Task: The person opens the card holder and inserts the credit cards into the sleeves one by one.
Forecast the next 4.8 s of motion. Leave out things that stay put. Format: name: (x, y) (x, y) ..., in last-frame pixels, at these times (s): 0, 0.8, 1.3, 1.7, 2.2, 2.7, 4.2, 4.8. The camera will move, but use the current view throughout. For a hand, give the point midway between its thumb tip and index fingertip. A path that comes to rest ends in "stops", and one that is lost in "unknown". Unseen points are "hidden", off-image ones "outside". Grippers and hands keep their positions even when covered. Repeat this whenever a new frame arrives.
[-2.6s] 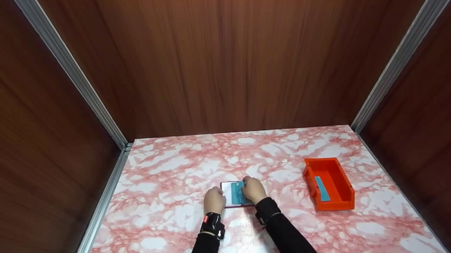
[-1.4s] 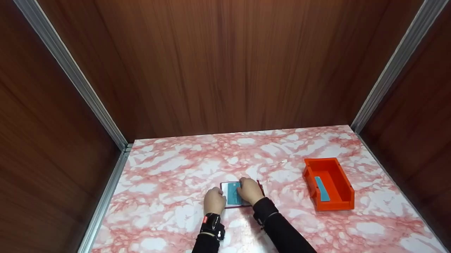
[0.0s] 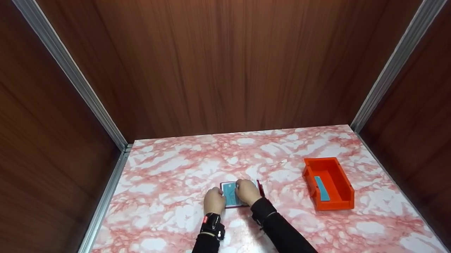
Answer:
right hand: (240, 185) (244, 182) (252, 179) (256, 178) (255, 179) (255, 182) (238, 186) (236, 187)

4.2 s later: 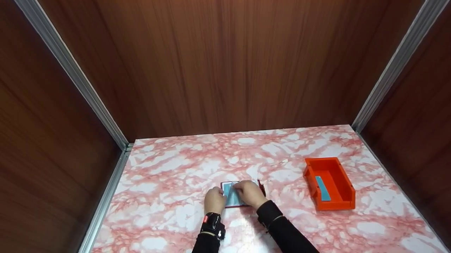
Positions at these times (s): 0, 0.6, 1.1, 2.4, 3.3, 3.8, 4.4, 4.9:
right hand: (239, 186) (236, 186) (236, 186) (236, 187) (242, 183) (257, 176) (286, 169) (307, 166)

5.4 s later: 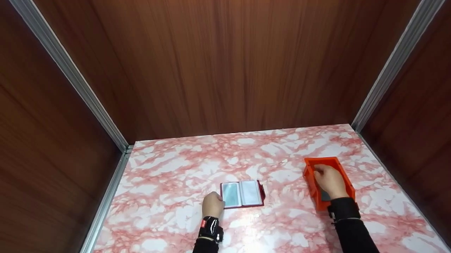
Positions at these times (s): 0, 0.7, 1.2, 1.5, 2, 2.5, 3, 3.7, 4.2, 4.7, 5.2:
teal credit card with black stripe: (323, 193) (323, 193) (321, 188) (321, 187) (321, 187) (322, 187) (321, 187) (324, 180) (328, 171) (316, 163) (294, 162)
right hand: (319, 166) (325, 176) (328, 181) (328, 183) (328, 183) (328, 181) (327, 181) (334, 174) (339, 164) (327, 155) (303, 154)

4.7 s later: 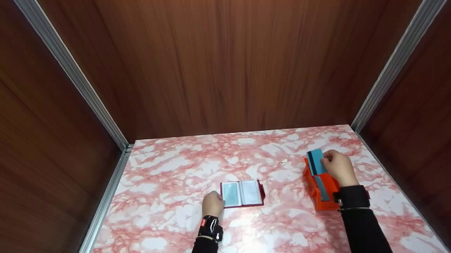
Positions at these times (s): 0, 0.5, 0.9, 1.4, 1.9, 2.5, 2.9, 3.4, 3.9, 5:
teal credit card with black stripe: (316, 162) (294, 162) (280, 165) (266, 173) (254, 184) (247, 188) (245, 189) (244, 190) (241, 190) (234, 194)
right hand: (327, 155) (304, 154) (288, 158) (274, 166) (262, 176) (255, 181) (253, 182) (252, 183) (250, 183) (243, 187)

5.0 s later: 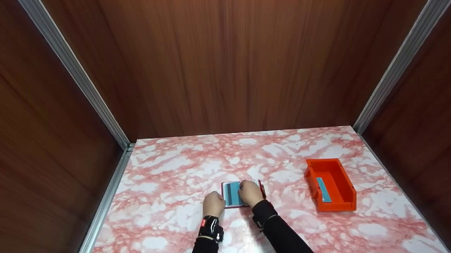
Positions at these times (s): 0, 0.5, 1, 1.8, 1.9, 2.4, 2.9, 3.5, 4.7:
right hand: (245, 187) (244, 188) (247, 183) (256, 176) (257, 177) (256, 178) (256, 181) (253, 184) (240, 187)

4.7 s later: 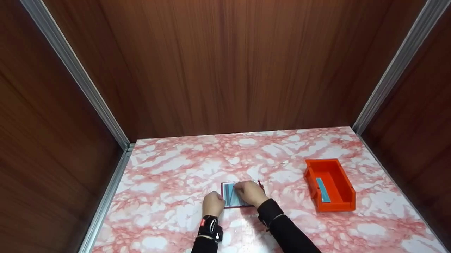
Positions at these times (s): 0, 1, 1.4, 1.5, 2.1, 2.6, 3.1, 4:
right hand: (239, 186) (232, 188) (232, 188) (232, 188) (232, 188) (232, 188) (233, 187) (257, 170)

